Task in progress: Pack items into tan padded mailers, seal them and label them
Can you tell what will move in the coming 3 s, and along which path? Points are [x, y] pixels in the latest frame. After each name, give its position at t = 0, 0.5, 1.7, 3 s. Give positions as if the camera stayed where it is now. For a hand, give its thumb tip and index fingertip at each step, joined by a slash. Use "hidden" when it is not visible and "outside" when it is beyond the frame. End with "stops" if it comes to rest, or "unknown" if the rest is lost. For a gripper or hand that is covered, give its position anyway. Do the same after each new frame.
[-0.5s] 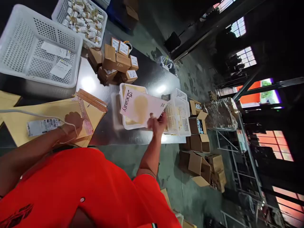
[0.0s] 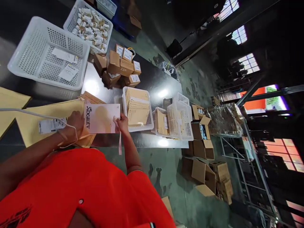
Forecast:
tan padded mailer: [56, 124] [65, 126] [77, 129] [75, 128]
pale pink adhesive backing strips: [120, 142] [106, 143] [113, 117] [127, 136]
left hand: [82, 115]/[80, 118] [91, 121]/[91, 124] [82, 125]/[83, 114] [86, 124]/[89, 115]
right hand: [112, 115]/[114, 116] [92, 124]/[92, 126] [115, 100]/[114, 102] [106, 118]/[107, 120]

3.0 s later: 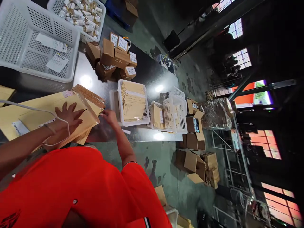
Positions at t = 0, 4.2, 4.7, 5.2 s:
tan padded mailer: [67, 124] outside stops
tan padded mailer: hidden [54, 121] [60, 119] [67, 122]
flat tan product packet: [134, 110] [95, 109] [91, 117] hidden
pale pink adhesive backing strips: [123, 130] [111, 143] [110, 144] [106, 133]
left hand: [80, 119]/[82, 110] [87, 119]/[82, 118] [89, 118]/[87, 120] [76, 114]/[77, 110]
right hand: [101, 113]/[102, 114] [105, 116]/[107, 116] [92, 120]/[91, 122] [91, 108]/[89, 107]

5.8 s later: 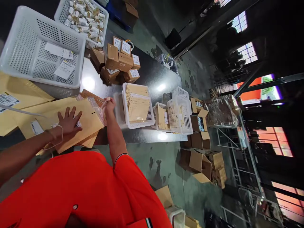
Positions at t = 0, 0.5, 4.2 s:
pale pink adhesive backing strips: [103, 109] hidden [145, 133]
left hand: [82, 126]/[81, 113] [89, 123]/[90, 114] unknown
right hand: [106, 96]/[105, 97] [109, 116]/[108, 116] [148, 117]/[148, 116]

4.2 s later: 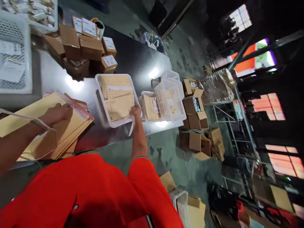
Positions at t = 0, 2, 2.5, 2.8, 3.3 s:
tan padded mailer: hidden [44, 138] [47, 134] [49, 133] [50, 134]
pale pink adhesive backing strips: [132, 128] hidden [80, 114] [81, 105] [112, 132]

